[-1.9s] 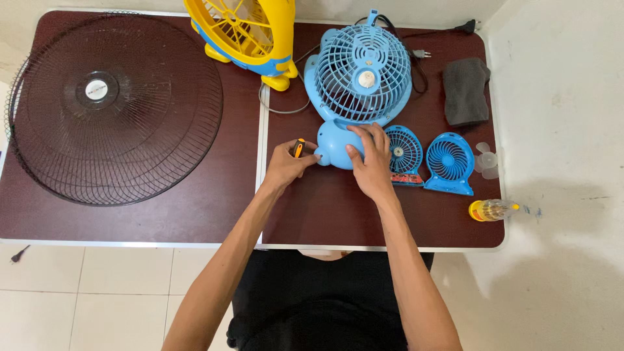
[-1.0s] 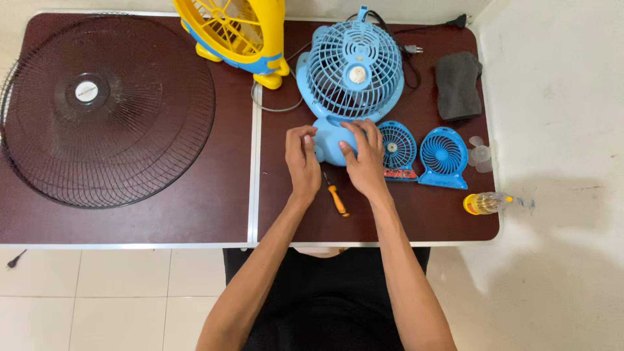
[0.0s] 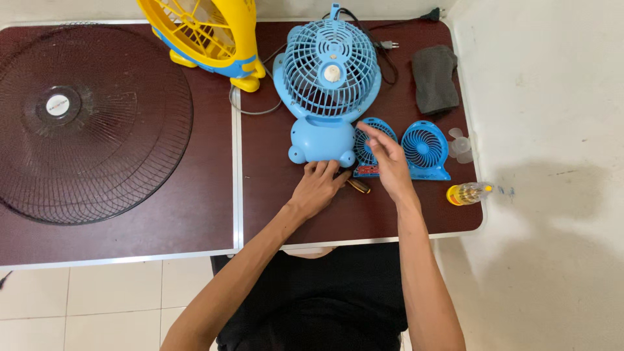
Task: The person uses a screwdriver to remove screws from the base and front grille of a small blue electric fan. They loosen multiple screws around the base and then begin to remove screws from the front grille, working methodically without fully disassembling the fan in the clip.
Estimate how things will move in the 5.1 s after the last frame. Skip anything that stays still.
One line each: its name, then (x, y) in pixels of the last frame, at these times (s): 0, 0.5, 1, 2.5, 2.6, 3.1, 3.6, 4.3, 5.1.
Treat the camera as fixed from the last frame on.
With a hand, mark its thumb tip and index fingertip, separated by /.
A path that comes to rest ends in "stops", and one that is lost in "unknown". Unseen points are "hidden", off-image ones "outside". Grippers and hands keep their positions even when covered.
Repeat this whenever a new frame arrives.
orange and black screwdriver: (357, 184) (308, 149) (283, 136) (287, 134) stops
left hand: (337, 184)/(348, 172) (300, 161)/(305, 146) (288, 144)/(292, 136) (289, 142)/(295, 135) (289, 143)/(295, 136) (288, 145)/(296, 136) (291, 143)/(297, 134) (290, 145)/(298, 139) (297, 141)/(300, 137)
right hand: (370, 138)/(360, 124) (370, 140)/(357, 131) (329, 143)/(320, 131) (330, 147)/(322, 133) stops

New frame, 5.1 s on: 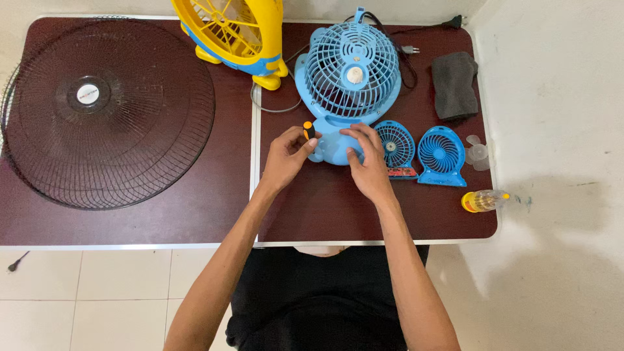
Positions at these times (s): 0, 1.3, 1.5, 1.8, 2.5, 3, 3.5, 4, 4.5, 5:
orange and black screwdriver: (310, 135) (313, 130) (314, 129) (311, 136) (311, 139) (312, 139) (315, 138) (309, 131) (277, 123) (302, 161)
left hand: (317, 142)/(319, 138) (322, 145)/(314, 100) (319, 137)/(318, 109) (319, 131)/(309, 123) (323, 135)/(304, 131) (315, 131)/(318, 128) (320, 130)/(324, 128) (313, 127)/(317, 121) (276, 114)/(284, 110) (305, 163)/(313, 152)

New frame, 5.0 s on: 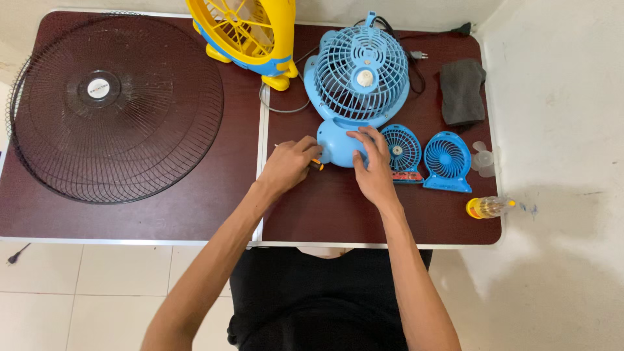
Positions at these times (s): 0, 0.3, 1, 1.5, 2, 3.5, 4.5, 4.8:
orange and black screwdriver: (308, 160) (315, 165) (308, 164) (311, 167) (311, 170) (310, 165) (314, 172) (317, 168)

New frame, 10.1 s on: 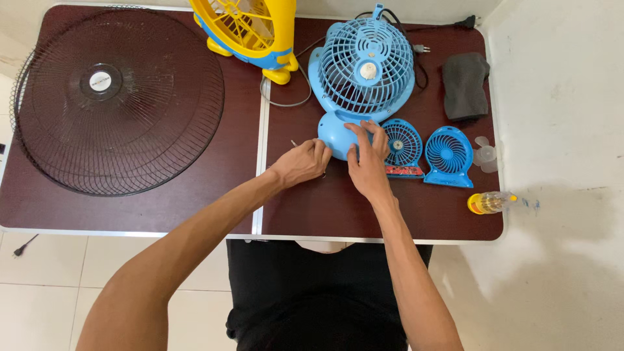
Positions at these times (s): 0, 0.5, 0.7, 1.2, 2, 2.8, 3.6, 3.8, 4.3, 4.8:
orange and black screwdriver: (315, 166) (312, 162) (301, 155) (260, 157) (260, 143) (381, 155) (406, 134) (399, 132) (385, 122) (390, 124)
left hand: (313, 152)/(310, 146) (310, 154)/(310, 150) (300, 149)/(301, 143) (264, 160)/(265, 152) (260, 159)/(258, 138) (377, 165)/(383, 130) (366, 146)/(363, 124) (364, 142)/(362, 123) stops
right hand: (351, 147)/(347, 126) (351, 147)/(346, 126) (353, 147)/(348, 127) (309, 158)/(300, 144) (328, 163)/(319, 151) (389, 160)/(391, 150) (408, 138)/(416, 128) (400, 134)/(407, 122) (382, 121)/(385, 107) (398, 125)/(388, 112)

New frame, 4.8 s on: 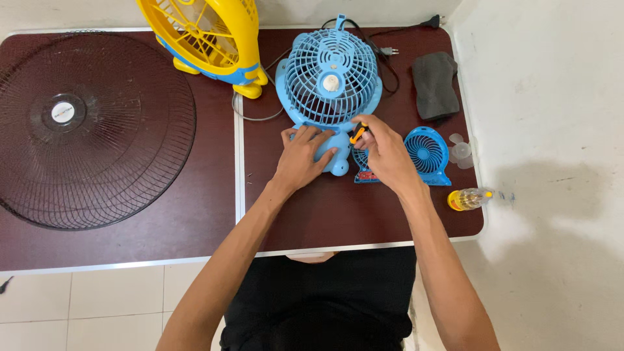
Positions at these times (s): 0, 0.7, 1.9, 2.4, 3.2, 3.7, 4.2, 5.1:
right hand: (366, 135)/(355, 123) (353, 136)/(346, 128) (344, 135)/(347, 121) (345, 136)/(348, 124) (351, 131)/(336, 113) (356, 132)/(341, 117) (353, 127)/(345, 117) (345, 131)/(347, 122)

